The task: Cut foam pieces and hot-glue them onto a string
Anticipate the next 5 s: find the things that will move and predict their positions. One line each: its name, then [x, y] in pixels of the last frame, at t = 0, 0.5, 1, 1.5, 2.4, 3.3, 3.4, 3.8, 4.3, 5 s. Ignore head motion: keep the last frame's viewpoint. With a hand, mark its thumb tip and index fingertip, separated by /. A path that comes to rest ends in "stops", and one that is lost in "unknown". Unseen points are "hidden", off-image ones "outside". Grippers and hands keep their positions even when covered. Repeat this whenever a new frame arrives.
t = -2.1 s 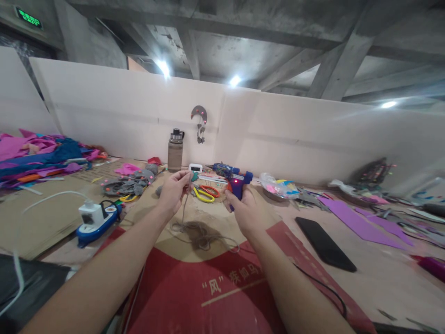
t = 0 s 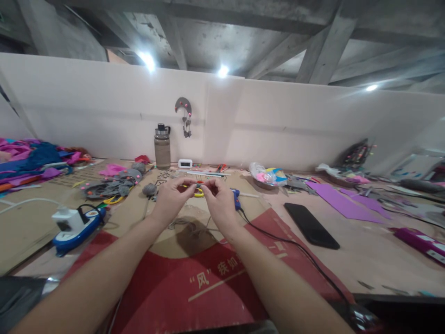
left hand: [197, 187]/[198, 184] [196, 185]/[195, 187] [197, 183]/[195, 185] [196, 183]/[195, 186] [196, 186]/[196, 190] [198, 187]/[198, 191] [198, 187]/[198, 190] [199, 187]/[199, 190] [198, 187]/[200, 190] [191, 180]/[195, 192]
right hand: [203, 187]/[204, 188] [201, 187]/[199, 194] [200, 187]/[200, 194] [202, 187]/[202, 194] [200, 188]/[199, 196] [201, 188]/[204, 198] [202, 188]/[204, 197] [203, 187]/[208, 183] [204, 188]/[205, 191] [200, 192]/[203, 195]

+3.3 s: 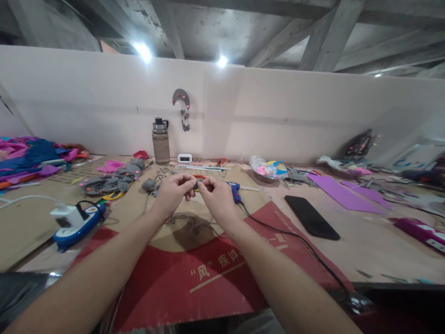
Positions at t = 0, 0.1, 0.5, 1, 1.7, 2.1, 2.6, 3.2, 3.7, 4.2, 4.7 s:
small teal foam piece: [197, 185] [197, 185] [197, 186] [198, 186] [196, 190] [198, 190] [197, 190] [196, 187] [196, 187] [194, 184] [173, 172]
left hand: [196, 181]/[197, 185] [197, 181]/[197, 185] [197, 181]/[197, 184] [197, 181]/[199, 184] [190, 174]/[193, 186] [199, 184]/[198, 188] [198, 184]/[198, 189] [197, 181]/[196, 188] [198, 183]/[197, 184] [195, 181]/[194, 183] [172, 169]/[170, 170]
right hand: [200, 182]/[203, 192] [200, 182]/[203, 191] [202, 181]/[207, 177] [203, 182]/[203, 185] [199, 186]/[202, 190] [200, 185]/[204, 190] [199, 185]/[202, 190] [200, 184]/[202, 187] [201, 184]/[202, 188] [199, 184]/[200, 185] [198, 187]/[199, 193]

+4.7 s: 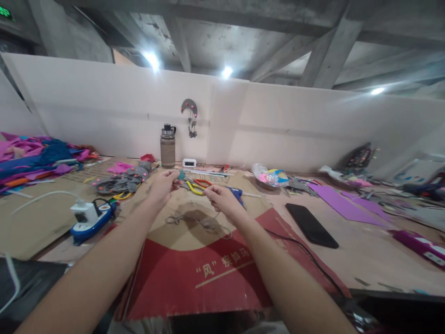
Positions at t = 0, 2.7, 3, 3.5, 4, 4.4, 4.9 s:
blue hot glue gun: [236, 194] hidden [215, 183] stops
small teal foam piece: [181, 175] [189, 179] stops
left hand: [181, 172]/[179, 173] [189, 176]/[186, 178] stops

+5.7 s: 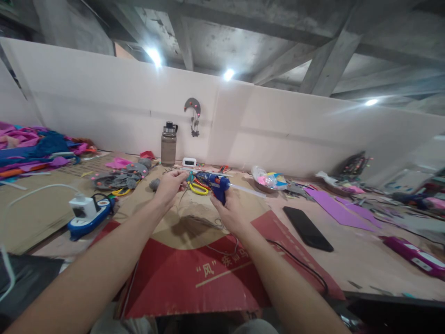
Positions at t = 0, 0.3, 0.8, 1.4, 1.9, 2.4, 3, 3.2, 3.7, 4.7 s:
blue hot glue gun: [218, 183] [218, 183] [233, 180] [222, 193] [239, 199] stops
small teal foam piece: [191, 176] [191, 176] [187, 174] [192, 175] [195, 173] [198, 179] [199, 181] stops
left hand: [190, 173]/[188, 176] [190, 173]/[187, 176] [187, 171]/[184, 173] [191, 175]/[192, 174] [193, 173]/[193, 173] [200, 177]/[197, 178] [199, 177]/[198, 180] [200, 178]/[198, 180] [201, 179]/[200, 181] [203, 180]/[202, 181]
right hand: [213, 196]/[213, 188] [212, 196]/[213, 189] [226, 186]/[227, 187] [225, 186]/[229, 186] [196, 179]/[198, 179] [202, 179]/[201, 180] stops

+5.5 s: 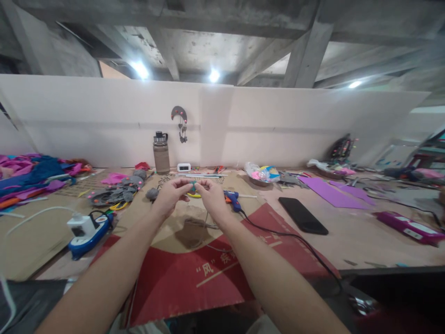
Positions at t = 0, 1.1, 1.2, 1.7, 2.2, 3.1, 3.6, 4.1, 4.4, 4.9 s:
blue hot glue gun: [232, 198] [232, 198] [232, 198] [232, 198] [232, 198] [225, 195] [221, 191] [214, 186] [209, 181] [209, 181]
small teal foam piece: [193, 187] [191, 187] [192, 187] [190, 186] [185, 185] [182, 182] [183, 183] stops
left hand: [194, 185]/[195, 183] [191, 183]/[192, 183] [193, 186]/[194, 184] [191, 184]/[191, 186] [186, 180]/[186, 181] [183, 180]/[182, 182] [181, 180]/[180, 180] [184, 181]/[181, 185] stops
right hand: [196, 183]/[196, 186] [196, 184]/[196, 187] [196, 184]/[196, 187] [193, 185]/[192, 187] [201, 182]/[199, 188] [230, 206]/[230, 204] unknown

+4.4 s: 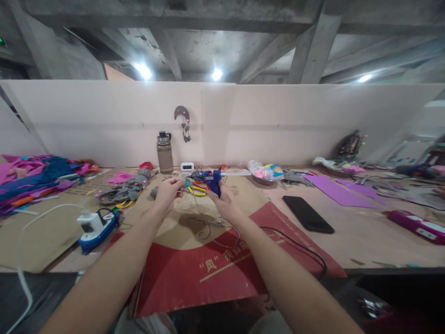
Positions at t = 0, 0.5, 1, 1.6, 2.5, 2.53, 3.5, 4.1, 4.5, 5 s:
blue hot glue gun: [211, 179] [211, 179] [211, 179] [212, 178] [229, 197] stops
small teal foam piece: [188, 183] [188, 183] [187, 183] [187, 183] [188, 184] [189, 183] [195, 188] [198, 191] [200, 193] [202, 195]
left hand: [188, 180]/[185, 183] [188, 180]/[185, 183] [189, 180]/[185, 183] [186, 181]/[186, 183] [188, 182]/[189, 182] [188, 182]/[189, 182] [194, 186]/[196, 187] [198, 189]/[200, 189] [199, 192]/[202, 193] [201, 192]/[203, 195]
right hand: [209, 189]/[208, 179] [209, 191]/[208, 179] [209, 191]/[208, 180] [212, 189]/[213, 181] [192, 192]/[201, 178] [191, 192]/[200, 178] [201, 185]/[200, 185] [202, 184]/[204, 189] [201, 185]/[204, 190] [203, 182]/[206, 195]

